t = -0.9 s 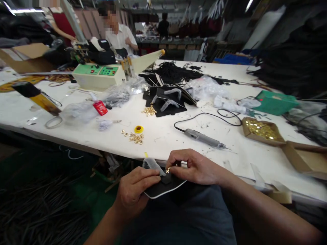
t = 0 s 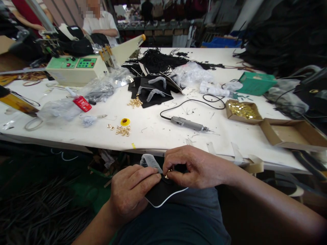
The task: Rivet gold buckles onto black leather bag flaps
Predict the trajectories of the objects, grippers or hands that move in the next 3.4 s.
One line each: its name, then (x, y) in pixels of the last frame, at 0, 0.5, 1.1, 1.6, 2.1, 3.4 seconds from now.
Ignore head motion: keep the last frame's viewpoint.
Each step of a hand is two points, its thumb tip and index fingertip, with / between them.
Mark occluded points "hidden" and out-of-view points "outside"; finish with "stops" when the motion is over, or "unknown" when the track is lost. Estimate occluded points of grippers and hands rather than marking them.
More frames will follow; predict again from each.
black leather bag flap with wrapped handle: (161, 188) (164, 188) (156, 176) (157, 173) (162, 180) (166, 168)
gold buckle: (167, 175) (168, 178) (158, 166) (158, 166) (163, 173) hidden
left hand: (152, 185)/(160, 178) (154, 186)/(163, 177) (147, 175)/(154, 168) (149, 172)/(154, 165) (154, 175)/(164, 171) (170, 146)/(171, 146)
right hand: (172, 175)/(166, 180) (173, 177)/(171, 184) (161, 164)/(159, 169) (167, 171)/(158, 167) (173, 178)/(161, 172) (175, 143)/(176, 145)

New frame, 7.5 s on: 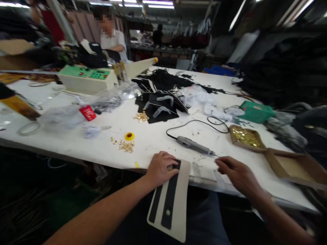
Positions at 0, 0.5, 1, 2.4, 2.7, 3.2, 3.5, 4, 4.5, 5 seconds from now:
right hand: (211, 160)/(211, 161) (180, 165)/(178, 169) (178, 166)/(177, 167) (196, 148)/(196, 145) (199, 146)/(193, 146) (182, 149)/(184, 156) (180, 150)/(183, 157) (178, 153)/(180, 158) (176, 150)/(180, 156) (175, 147)/(180, 157)

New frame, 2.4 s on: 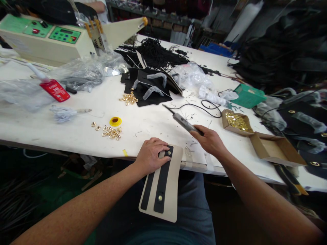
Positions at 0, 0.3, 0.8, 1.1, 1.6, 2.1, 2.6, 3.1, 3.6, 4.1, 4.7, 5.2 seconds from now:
black leather bag flap with wrapped handle: (161, 182) (161, 183) (160, 184) (160, 184) (160, 185) (160, 185) (161, 185) (166, 183) (176, 195) (165, 215) (162, 184) (169, 184)
gold buckle: hidden hidden hidden hidden hidden hidden hidden hidden hidden (171, 215) (172, 202) (175, 203)
grey electric screwdriver: (187, 125) (193, 131) (199, 129) (197, 129) (198, 132) (194, 129) (187, 128) (186, 117) (186, 133) stops
left hand: (168, 157)/(170, 150) (169, 157)/(169, 150) (168, 157)/(169, 149) (168, 157)/(169, 150) (168, 157)/(169, 149) (168, 157)/(169, 151) (169, 157)/(169, 151) (170, 157)/(168, 140) (176, 173)/(175, 156) (157, 203)/(163, 192) (163, 192)/(165, 196) (168, 184)/(171, 182)
right hand: (191, 132)/(190, 129) (197, 130)/(188, 130) (176, 134)/(178, 142) (175, 135)/(177, 142) (172, 139)/(174, 144) (169, 136)/(174, 142) (169, 132)/(173, 142) (183, 121)/(185, 125) (185, 177)/(183, 168) outside/(181, 241) (172, 203)/(175, 206) (171, 202)/(169, 202)

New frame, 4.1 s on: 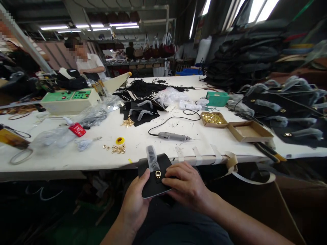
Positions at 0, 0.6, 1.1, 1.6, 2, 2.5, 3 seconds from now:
black leather bag flap with wrapped handle: (155, 176) (154, 165) (160, 166) (163, 165) (159, 167) (160, 170) (162, 174)
gold buckle: (158, 175) (161, 173) (164, 174) (167, 175) (153, 149) (160, 155) (160, 159)
left hand: (149, 169)/(155, 169) (154, 167)/(159, 175) (157, 164)/(163, 167) (160, 167)/(166, 166) (150, 155)/(154, 152) (156, 163)/(158, 157) (155, 163)/(160, 160)
right hand: (166, 191)/(163, 182) (161, 174)/(163, 174) (161, 175)/(160, 176) (176, 162)/(175, 161) (175, 165)/(175, 165) (161, 158)/(161, 156) (162, 159)/(160, 161)

